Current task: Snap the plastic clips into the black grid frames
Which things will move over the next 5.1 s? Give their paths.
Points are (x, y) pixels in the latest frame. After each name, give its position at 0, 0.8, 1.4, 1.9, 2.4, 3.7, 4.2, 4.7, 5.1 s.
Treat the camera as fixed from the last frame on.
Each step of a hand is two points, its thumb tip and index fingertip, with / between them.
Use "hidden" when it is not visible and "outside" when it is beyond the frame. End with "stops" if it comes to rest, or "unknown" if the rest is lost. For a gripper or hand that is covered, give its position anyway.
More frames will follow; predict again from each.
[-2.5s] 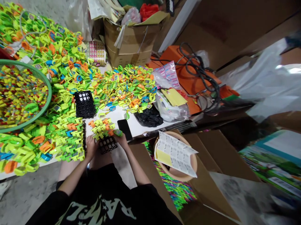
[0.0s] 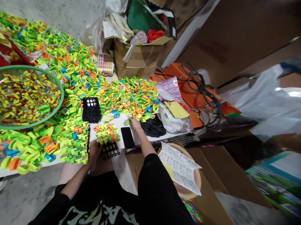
black grid frame with clips: (108, 141) (113, 136) (113, 136) (113, 136) (112, 136) (109, 144) (106, 141) (106, 139) (106, 138)
green plastic clip: hidden (116, 149) (113, 145) (109, 144) (108, 142) hidden hidden hidden hidden
yellow plastic clip: hidden hidden hidden hidden hidden hidden (127, 149) (111, 150) (112, 148)
left hand: (102, 143)/(100, 142) (110, 150)/(104, 138) (109, 150)/(105, 139) (108, 149)/(103, 139) (106, 144)/(105, 142) (105, 151)/(103, 154) (98, 147)/(101, 149) (100, 148)/(100, 146) (101, 147)/(101, 145)

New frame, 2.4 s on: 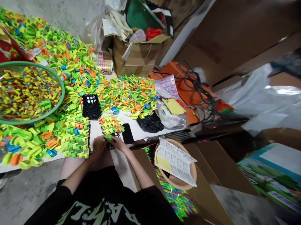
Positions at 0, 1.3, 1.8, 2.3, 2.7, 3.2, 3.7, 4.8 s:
black grid frame with clips: (112, 132) (109, 139) (106, 137) (106, 134) (106, 134) (107, 134) (107, 134) hidden
yellow plastic clip: hidden hidden (127, 142) (111, 145) (113, 143) (111, 142) (107, 141) hidden
left hand: (107, 140)/(106, 137) (106, 146)/(103, 149) (99, 143)/(101, 145) (101, 143)/(101, 142) (101, 143)/(102, 141) (101, 142)/(101, 143) (101, 141)/(99, 145) unknown

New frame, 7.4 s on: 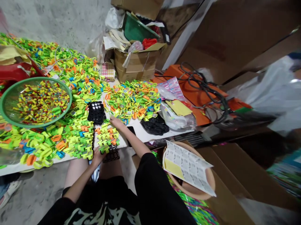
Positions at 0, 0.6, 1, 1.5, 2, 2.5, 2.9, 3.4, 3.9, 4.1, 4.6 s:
yellow plastic clip: hidden (125, 148) (118, 146) (114, 145) (112, 144) hidden hidden hidden hidden hidden hidden
yellow plastic clip: hidden hidden hidden hidden hidden hidden (126, 129) (128, 140) (120, 144) (120, 145) (120, 147)
right hand: (111, 123)/(110, 123) (118, 148)/(118, 147) (112, 144)/(111, 144) (111, 145)/(108, 144) (110, 145)/(108, 143) (119, 132)/(118, 131) (126, 130)/(126, 128) (121, 138)/(121, 138) (114, 144)/(113, 142) stops

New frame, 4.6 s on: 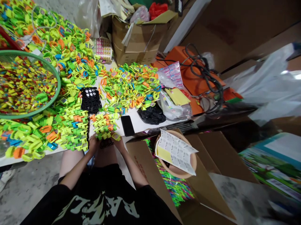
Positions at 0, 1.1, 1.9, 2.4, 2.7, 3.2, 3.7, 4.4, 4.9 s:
green plastic clip: hidden hidden (121, 129) (120, 132) (121, 131) (116, 132) (115, 130) (113, 129) hidden
right hand: (110, 136)/(109, 133) (113, 134)/(110, 136) (115, 130)/(115, 131) (113, 131)/(114, 133) (113, 132)/(113, 134) (113, 132)/(111, 133) unknown

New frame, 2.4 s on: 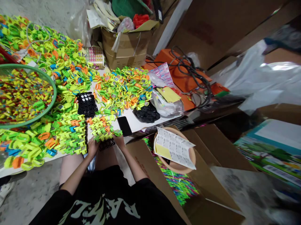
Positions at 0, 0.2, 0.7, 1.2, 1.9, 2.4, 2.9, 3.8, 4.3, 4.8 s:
black grid frame with clips: (102, 132) (102, 132) (102, 132) (103, 132) (100, 130) (102, 128) (104, 127) stops
green plastic clip: (118, 133) (118, 132) (114, 133) (113, 132) (111, 131) hidden hidden hidden hidden hidden
green plastic clip: hidden hidden hidden hidden hidden hidden (122, 122) (112, 148) (106, 142) (104, 140)
left hand: (100, 139)/(99, 138) (100, 140)/(99, 138) (100, 140)/(99, 138) (99, 141)/(98, 140) (96, 140)/(96, 138) (97, 137)/(97, 137) (104, 145)/(98, 136) (104, 145)/(99, 136) (104, 145)/(99, 136) (101, 143)/(100, 139)

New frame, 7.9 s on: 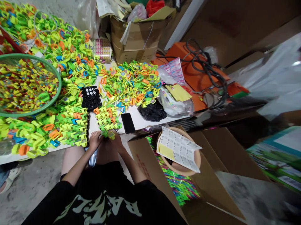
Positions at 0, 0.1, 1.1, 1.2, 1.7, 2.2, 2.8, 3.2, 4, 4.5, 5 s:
blue plastic clip: (123, 109) (123, 109) (123, 109) (123, 109) (123, 110) (131, 136) (117, 133) (115, 132) (112, 133) (113, 136) (109, 134)
right hand: (109, 134)/(106, 133) (109, 134)/(106, 133) (120, 128)/(119, 128) (122, 123)/(120, 123) (120, 116)/(119, 116) (119, 133)/(119, 131) (112, 133)/(111, 130) (112, 134)/(110, 135) (112, 133)/(109, 133) (112, 137)/(109, 138) (107, 137)/(106, 136)

